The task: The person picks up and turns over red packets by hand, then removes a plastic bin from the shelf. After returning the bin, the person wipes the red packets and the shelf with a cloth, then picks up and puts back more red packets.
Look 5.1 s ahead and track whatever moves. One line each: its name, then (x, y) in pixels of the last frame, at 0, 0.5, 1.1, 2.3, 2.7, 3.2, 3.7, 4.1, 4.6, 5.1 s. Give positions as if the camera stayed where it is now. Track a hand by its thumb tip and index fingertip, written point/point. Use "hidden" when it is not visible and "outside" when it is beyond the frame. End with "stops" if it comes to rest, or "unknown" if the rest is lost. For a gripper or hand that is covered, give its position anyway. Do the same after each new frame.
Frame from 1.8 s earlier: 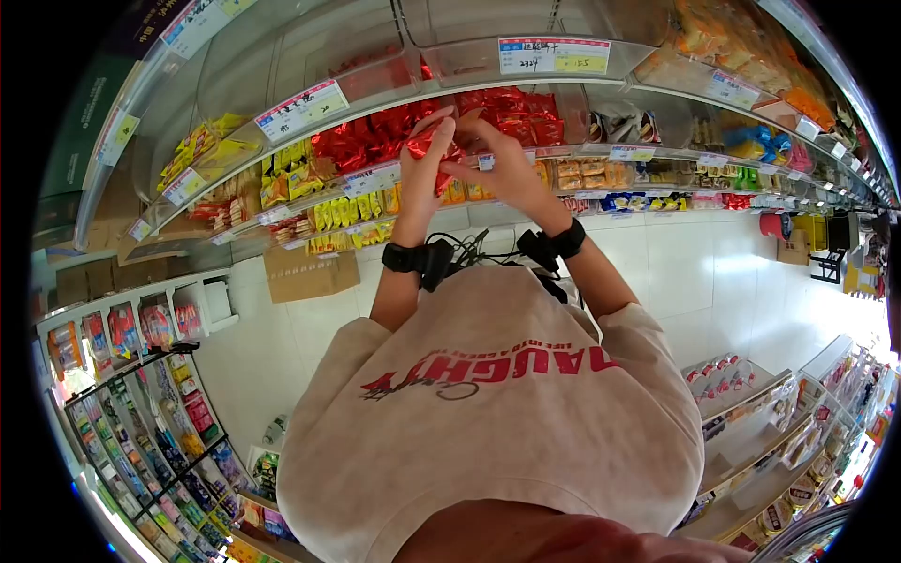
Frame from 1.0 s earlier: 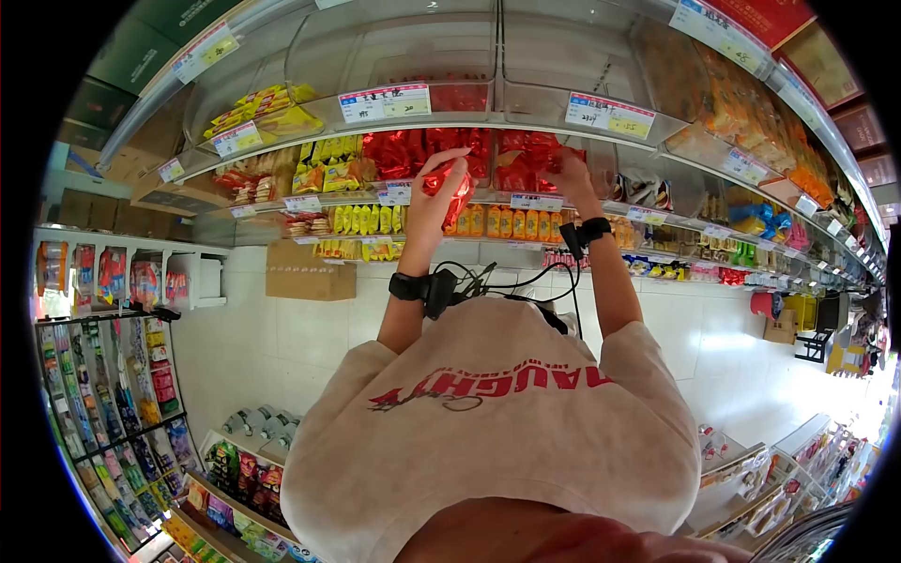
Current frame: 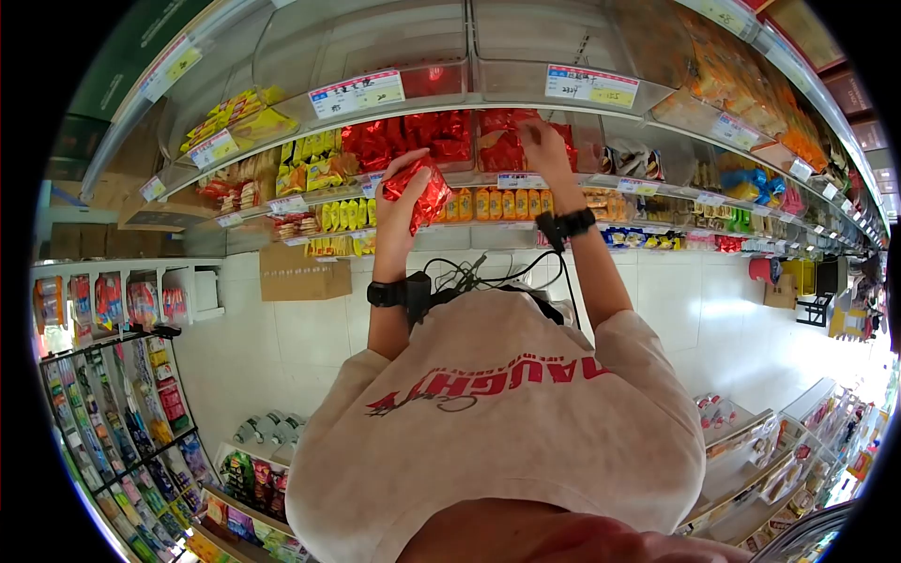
bunch of red foil packets: (421, 193) (405, 196) (461, 167) (398, 188) (393, 181) (393, 166) (393, 159) (427, 152) (452, 130) (434, 129)
red foil snack packet: (532, 141) (509, 131) (467, 152) hidden hidden hidden hidden hidden hidden hidden
left hand: (426, 172)/(425, 153) (404, 172)/(407, 159) (453, 151)/(456, 141) (367, 181)/(382, 168) (380, 175)/(378, 153) (377, 160)/(378, 147) (374, 153)/(379, 139) (403, 155)/(408, 135) (429, 165)/(425, 131) (420, 166)/(414, 139)
right hand: (518, 132)/(517, 128) (506, 144)/(513, 127) (486, 166)/(485, 144) (390, 209)/(408, 171) (390, 211)/(420, 155) (386, 196)/(415, 137) (388, 193)/(411, 130) (412, 187)/(456, 130) (437, 143)/(480, 94) (429, 137)/(456, 94)

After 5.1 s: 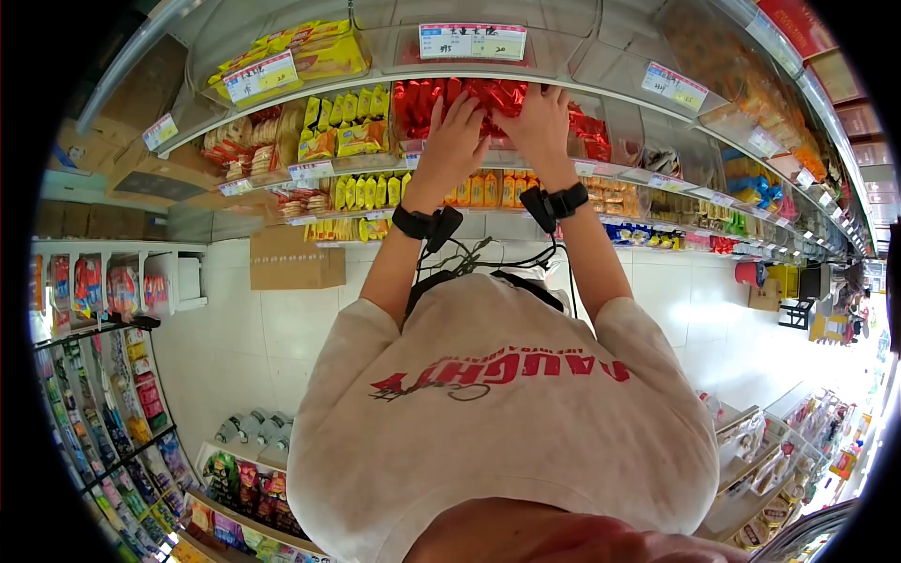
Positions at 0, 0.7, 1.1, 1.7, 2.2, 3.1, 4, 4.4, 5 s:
left hand: (487, 137)/(484, 109) (511, 98)/(506, 69) (509, 79)/(502, 62) (500, 91)/(494, 72) (503, 80)/(496, 67) (500, 107)/(509, 74) (507, 108)/(514, 89) (508, 112)/(514, 88) (506, 111)/(518, 81)
right hand: (497, 109)/(532, 71) (501, 126)/(520, 90) (519, 128)/(522, 96) (516, 121)/(518, 82) (512, 114)/(514, 80) (525, 118)/(524, 90) (532, 104)/(533, 82) (532, 113)/(533, 95) (533, 105)/(532, 83)

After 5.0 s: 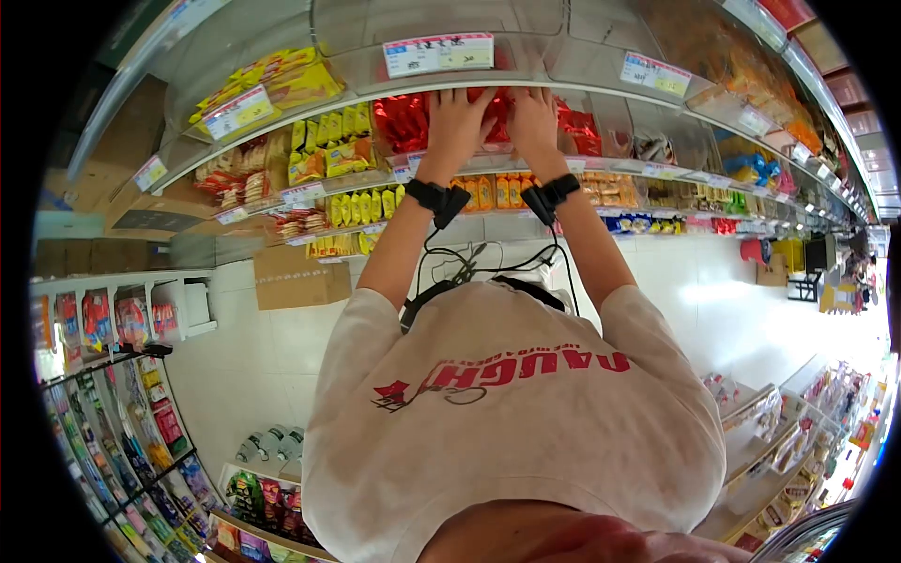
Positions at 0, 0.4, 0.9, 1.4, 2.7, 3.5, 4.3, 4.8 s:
red foil snack packet: hidden hidden hidden hidden hidden (549, 127) (572, 144) (535, 159)
left hand: (488, 116)/(496, 84) (442, 133)/(423, 93) (457, 122)/(442, 87) (464, 127)/(461, 90) (472, 153)/(469, 142) (542, 164)/(538, 155) (578, 165)/(568, 132) (539, 170)/(534, 142)
right hand: (515, 107)/(512, 85) (489, 112)/(491, 82) (468, 115)/(469, 93) (474, 115)/(462, 84) (568, 126)/(563, 119) (552, 150)/(548, 118) (606, 118)/(598, 115) (557, 150)/(553, 133)

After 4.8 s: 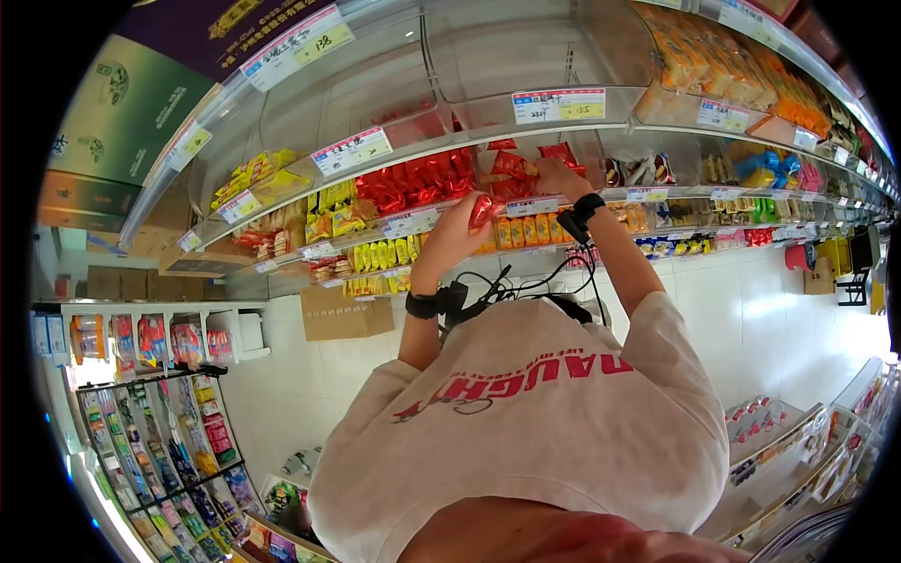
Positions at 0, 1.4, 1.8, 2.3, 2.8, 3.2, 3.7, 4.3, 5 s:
red foil snack packet: (484, 211) (520, 176) (500, 190) (417, 222) (381, 239) (362, 248) (353, 255) (364, 209) (370, 206)
red foil snack packet: (527, 172) (571, 185) (531, 193) (472, 194) (418, 216) (390, 224) (365, 247) (371, 207) (374, 205)
left hand: (489, 222)/(483, 195) (525, 176)/(521, 161) (503, 198)/(502, 181) (441, 235)/(410, 200) (406, 248)/(373, 215) (377, 257)/(358, 234) (354, 261)/(341, 229) (371, 223)/(355, 196) (374, 222)/(361, 205)
right hand: (536, 189)/(532, 172) (586, 193)/(588, 178) (543, 200)/(543, 181) (487, 191)/(486, 175) (433, 214)/(430, 195) (405, 229)/(402, 204) (375, 258)/(372, 226) (380, 219)/(375, 190) (389, 212)/(386, 194)

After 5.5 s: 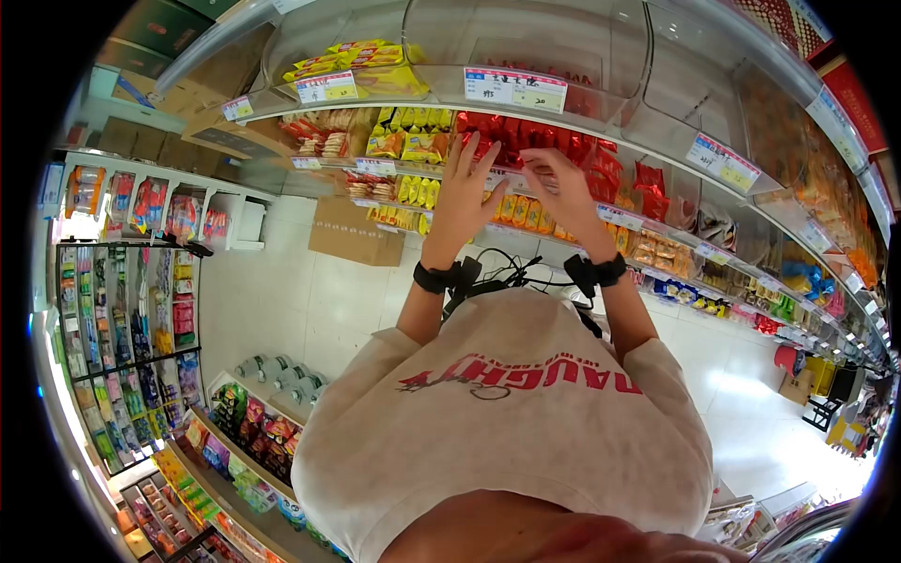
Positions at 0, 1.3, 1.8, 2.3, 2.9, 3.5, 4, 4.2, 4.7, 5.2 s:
small stack of red foil packets: hidden (637, 169) (644, 169) (624, 171) (606, 181) (604, 177) (626, 165) (627, 179) (579, 199) (516, 167)
left hand: (502, 180)/(498, 146) (536, 179)/(537, 147) (530, 187)/(531, 156) (527, 188)/(527, 155) (520, 188)/(519, 156) (552, 206)/(558, 183) (564, 206)/(570, 181) (576, 211)/(572, 166) (576, 224)/(571, 176) (524, 188)/(505, 168)
right hand: (526, 174)/(527, 154) (629, 179)/(641, 160) (654, 170)/(651, 159) (626, 169)/(631, 167) (604, 194)/(611, 181) (600, 188)/(608, 165) (623, 178)/(636, 153) (626, 193)/(640, 161) (584, 217)/(588, 177) (541, 197)/(542, 166)

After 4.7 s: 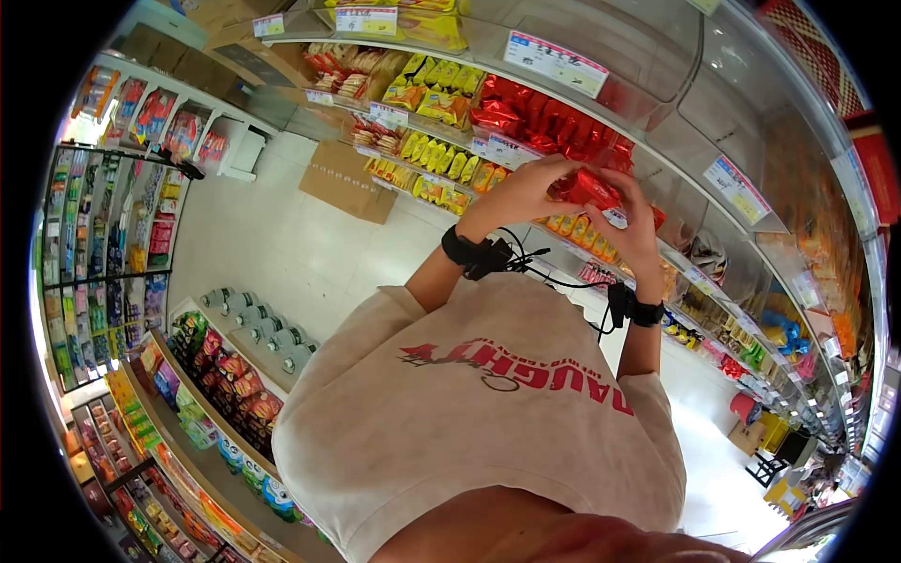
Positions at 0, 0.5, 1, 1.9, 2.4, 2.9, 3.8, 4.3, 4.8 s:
small stack of red foil packets: (587, 190) (534, 144) (540, 154) (540, 133) (549, 142) (539, 133) stops
red foil snack packet: (657, 217) (657, 217) (657, 217) (657, 217) (657, 217) (646, 213) (617, 154) (629, 154) (623, 141)
left hand: (579, 212)/(585, 165) (537, 164)/(522, 142) (538, 178)/(527, 141) (526, 139)/(525, 120) (537, 157)/(553, 127) (550, 172)/(558, 132) (577, 209)/(579, 201) (561, 198)/(564, 189) (528, 190)/(530, 181)
right hand: (588, 208)/(603, 170) (550, 178)/(558, 149) (553, 174)/(558, 151) (549, 147)/(558, 119) (549, 153)/(560, 123) (652, 193)/(659, 183) (613, 161)/(616, 154) (636, 145)/(641, 137) (633, 128)/(635, 128)

